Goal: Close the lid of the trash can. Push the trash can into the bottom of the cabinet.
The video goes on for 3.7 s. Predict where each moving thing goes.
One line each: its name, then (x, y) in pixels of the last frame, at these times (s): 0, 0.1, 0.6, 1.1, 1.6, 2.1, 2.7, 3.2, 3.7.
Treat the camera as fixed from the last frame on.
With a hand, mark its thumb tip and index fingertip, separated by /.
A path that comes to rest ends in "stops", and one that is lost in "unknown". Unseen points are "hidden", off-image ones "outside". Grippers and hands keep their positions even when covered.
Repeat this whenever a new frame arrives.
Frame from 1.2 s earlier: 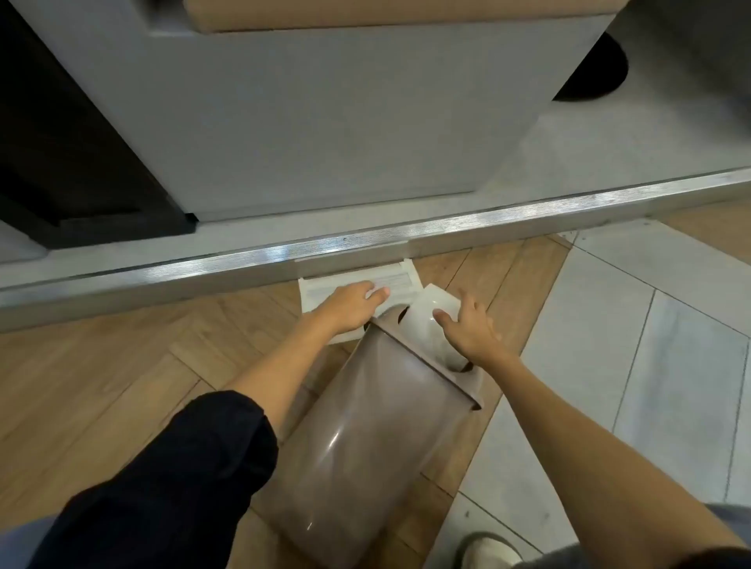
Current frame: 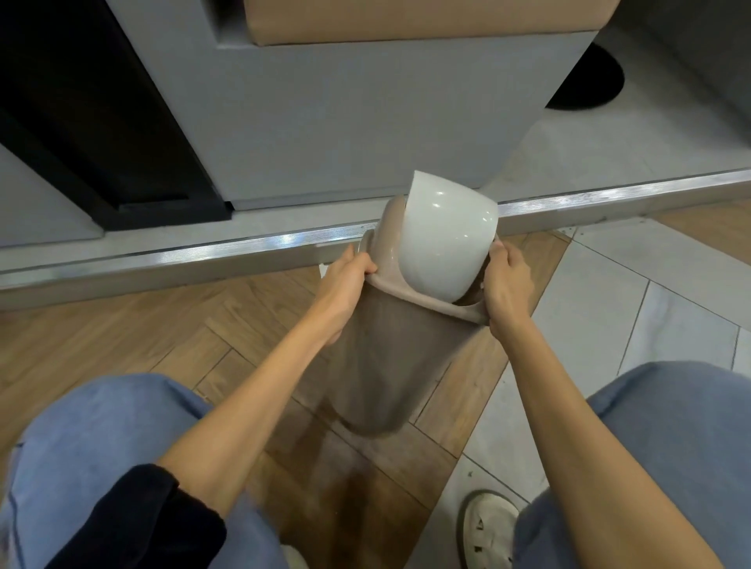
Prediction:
brown trash can with white swing lid: (413, 299) (411, 295) (390, 304) (397, 319) (398, 324) (394, 293) (381, 238) (379, 226) (380, 226)
left hand: (378, 268)/(359, 256) (373, 277)/(362, 252) (328, 340)/(317, 295) (350, 386)/(320, 331) (343, 322)/(308, 306) (360, 287)/(319, 276) (337, 211)/(321, 209) (332, 196)/(319, 194) (336, 197)/(321, 196)
right hand: (503, 244)/(493, 239) (502, 243)/(503, 231) (465, 262)/(472, 238) (481, 297)/(470, 270) (452, 290)/(461, 268) (442, 264)/(453, 247) (429, 188)/(431, 185) (423, 174)/(428, 175) (423, 178)/(428, 178)

